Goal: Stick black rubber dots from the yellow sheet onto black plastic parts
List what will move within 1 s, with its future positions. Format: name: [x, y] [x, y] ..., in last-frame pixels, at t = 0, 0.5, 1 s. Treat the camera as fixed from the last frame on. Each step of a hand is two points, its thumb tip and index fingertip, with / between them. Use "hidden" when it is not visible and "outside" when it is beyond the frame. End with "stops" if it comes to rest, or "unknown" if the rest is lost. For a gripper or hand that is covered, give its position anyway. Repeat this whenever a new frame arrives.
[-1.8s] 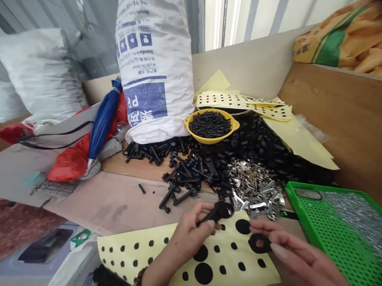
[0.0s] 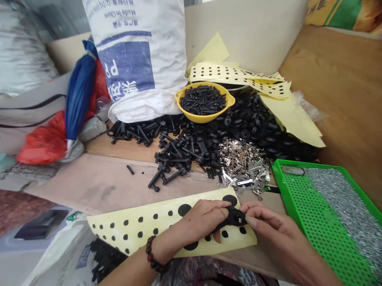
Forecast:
left hand: [226, 212]/[233, 208] [232, 218]/[234, 212] [232, 217]/[234, 219]
right hand: [246, 216]/[247, 227] [243, 217]/[245, 228] [249, 216]/[237, 219]

